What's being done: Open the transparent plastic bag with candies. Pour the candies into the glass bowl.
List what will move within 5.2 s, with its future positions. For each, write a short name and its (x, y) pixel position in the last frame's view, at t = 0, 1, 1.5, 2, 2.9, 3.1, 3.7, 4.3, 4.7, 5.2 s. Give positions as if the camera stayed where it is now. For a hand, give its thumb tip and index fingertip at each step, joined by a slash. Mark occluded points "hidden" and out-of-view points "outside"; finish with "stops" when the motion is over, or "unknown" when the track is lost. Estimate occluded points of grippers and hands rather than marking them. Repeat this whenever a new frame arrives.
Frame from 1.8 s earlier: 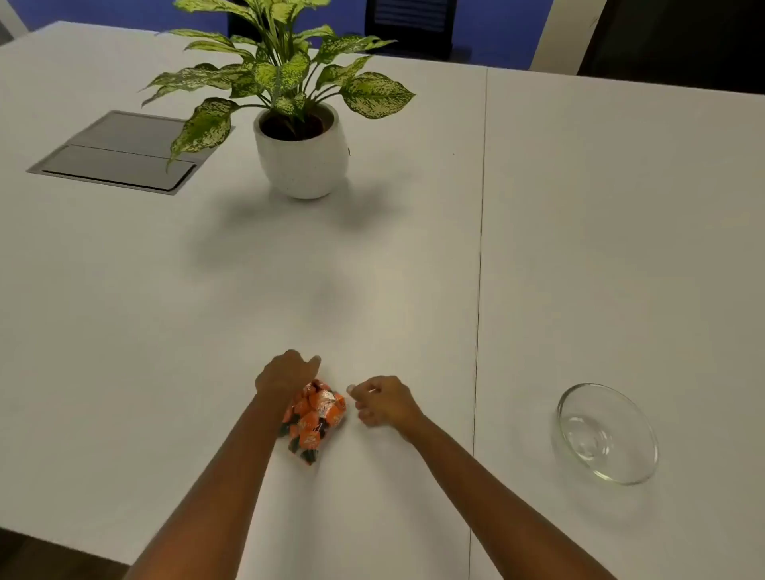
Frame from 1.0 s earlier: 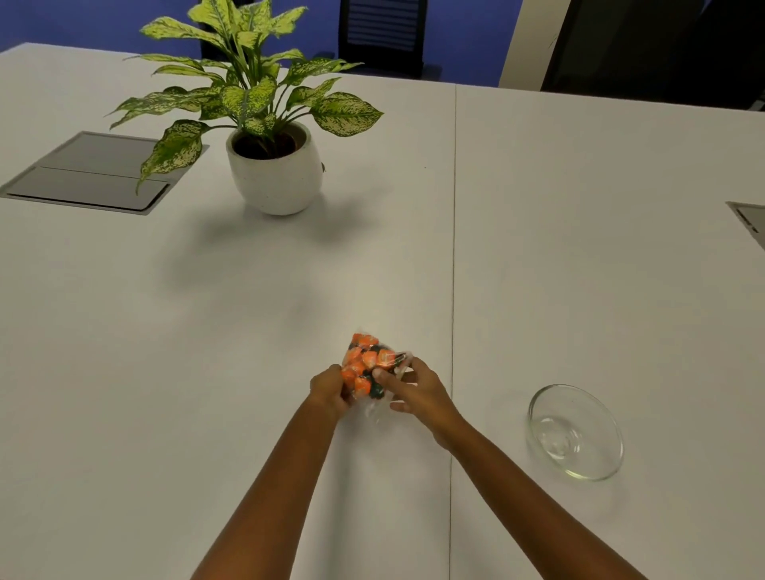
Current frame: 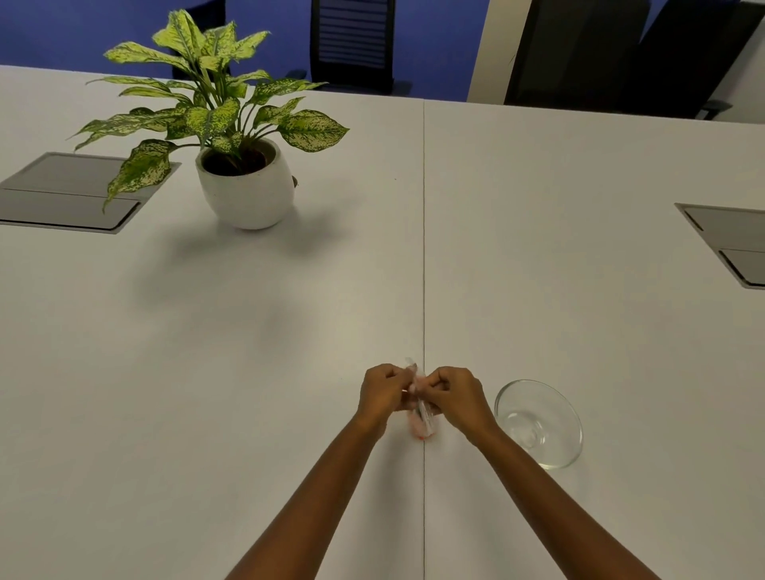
transparent plastic zip bag: (420, 404) (435, 394) (449, 394) (451, 389) (457, 385) (453, 383) (463, 357) (517, 360) (563, 382) (570, 402)
orange and black wrapped candies: (421, 419) (433, 407) (447, 402) (450, 398) (455, 390) (451, 381) (460, 356) (518, 363) (564, 384) (566, 404)
left hand: (412, 366)/(414, 382) (437, 356)/(438, 366) (446, 352)/(446, 368) (441, 356)/(444, 361) (448, 364)/(438, 359) (425, 357)/(426, 352) (445, 317)/(446, 314) (496, 316)/(505, 315) (522, 351)/(528, 352) (496, 413)/(507, 404)
right hand: (411, 382)/(420, 393) (437, 368)/(439, 358) (455, 356)/(449, 363) (452, 359)/(451, 357) (462, 367)/(459, 371) (481, 374)/(476, 374) (503, 354)/(488, 355) (537, 366)/(499, 339) (591, 372)/(580, 368) (622, 381)/(599, 373)

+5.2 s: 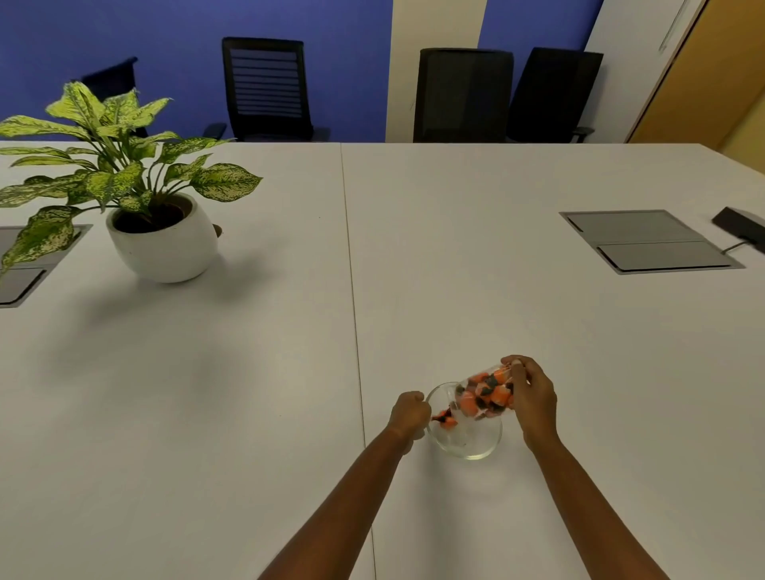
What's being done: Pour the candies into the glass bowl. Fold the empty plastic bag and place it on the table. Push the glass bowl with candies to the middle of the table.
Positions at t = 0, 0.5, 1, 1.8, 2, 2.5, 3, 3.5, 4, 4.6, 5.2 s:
transparent plastic zip bag: (482, 395) (465, 393) (457, 358) (359, 356) (367, 373) (354, 376) (300, 386) (278, 402) (275, 409) (271, 417) (271, 417)
orange and black wrapped candies: (480, 397) (458, 426) stops
left hand: (423, 419)/(429, 407) (422, 416)/(435, 411) (434, 409)/(421, 383) (328, 361)/(337, 367) (335, 358)/(341, 367) (316, 368)/(321, 383) (269, 383)/(257, 384) (281, 413)/(261, 384) (284, 421)/(264, 389) (386, 384)/(377, 370) (423, 394)/(438, 398)
right hand: (518, 367)/(500, 364) (478, 353)/(464, 356) (503, 324)/(486, 317) (405, 377)/(398, 380) (395, 356)/(389, 371) (375, 364)/(377, 363) (320, 404)/(318, 398) (292, 432)/(293, 408) (303, 432)/(300, 404) (454, 363)/(448, 360) (505, 406)/(489, 403)

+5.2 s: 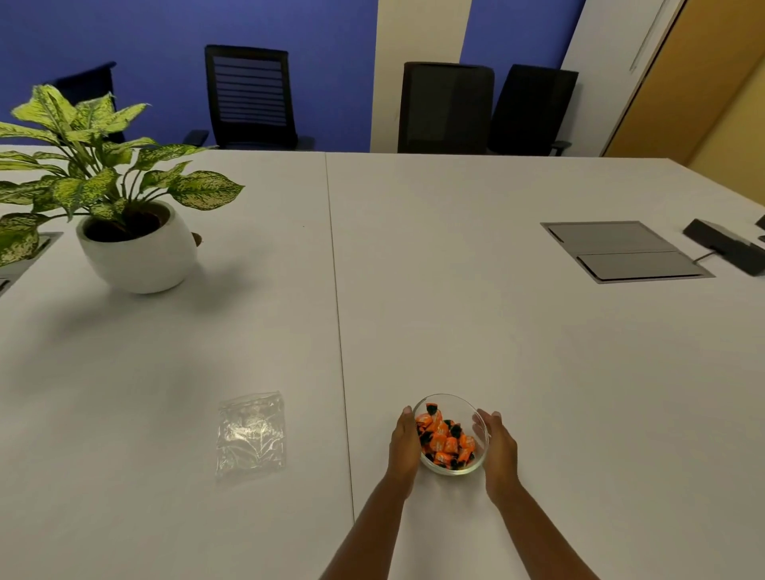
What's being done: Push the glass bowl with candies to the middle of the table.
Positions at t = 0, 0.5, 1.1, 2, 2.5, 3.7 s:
clear glass bowl: (451, 435) (446, 434) (370, 364) (345, 291) (334, 252) (331, 250)
orange and black wrapped candies: (445, 439) (445, 438) (367, 368) (345, 295) (333, 254) (329, 250)
left hand: (409, 407)/(425, 410) (410, 411)/(422, 403) (332, 348)/(348, 336) (311, 282)/(322, 276) (305, 247)/(316, 245) (308, 244)/(317, 245)
right hand: (491, 417)/(475, 414) (479, 417)/(462, 411) (407, 346)/(393, 342) (378, 277)/(366, 275) (362, 244)/(353, 244) (355, 241)/(348, 242)

